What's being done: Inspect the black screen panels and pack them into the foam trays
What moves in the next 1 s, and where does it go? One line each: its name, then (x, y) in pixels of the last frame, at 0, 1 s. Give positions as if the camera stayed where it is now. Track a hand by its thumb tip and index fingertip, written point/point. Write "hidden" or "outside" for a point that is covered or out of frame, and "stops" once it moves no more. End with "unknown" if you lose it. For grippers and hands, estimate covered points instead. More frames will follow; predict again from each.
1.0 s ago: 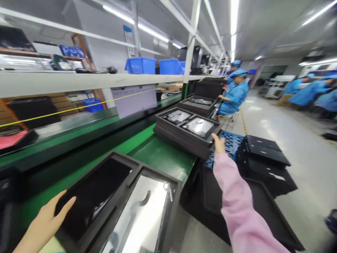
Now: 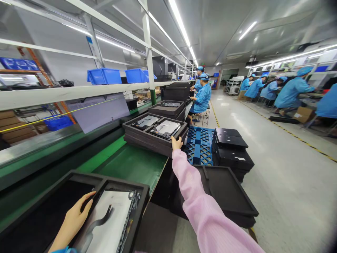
black foam tray with two panels: (82, 218) (92, 206)

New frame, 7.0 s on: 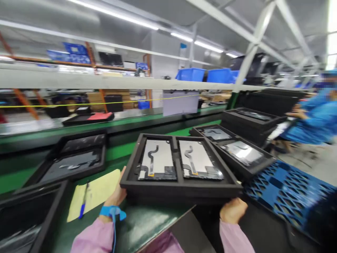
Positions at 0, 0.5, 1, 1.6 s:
stack of black foam trays with panels: (178, 169) (170, 165) (153, 165) (129, 186)
black screen panel with silver back: (157, 160) (157, 160) (156, 175) (161, 135)

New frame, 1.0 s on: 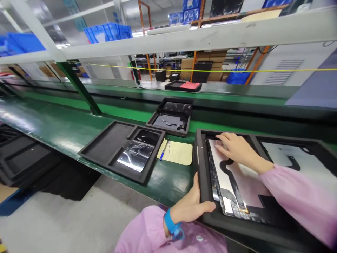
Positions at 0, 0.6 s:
stack of black foam trays with panels: (263, 183) (236, 195)
black screen panel with silver back: (237, 179) (297, 146)
left hand: (216, 209)/(200, 168) (215, 168)/(214, 150)
right hand: (219, 145)/(218, 139) outside/(290, 90)

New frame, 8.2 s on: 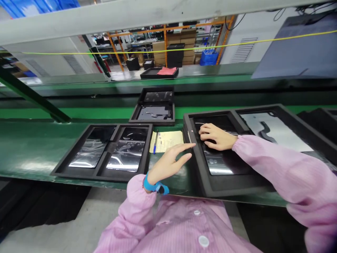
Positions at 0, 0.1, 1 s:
black screen panel with film: (221, 148) (221, 148) (229, 147)
left hand: (192, 155)/(198, 145) (198, 150)/(202, 143) (221, 135)/(207, 119)
right hand: (206, 142)/(201, 142) (212, 136)/(205, 135) (276, 150)/(266, 148)

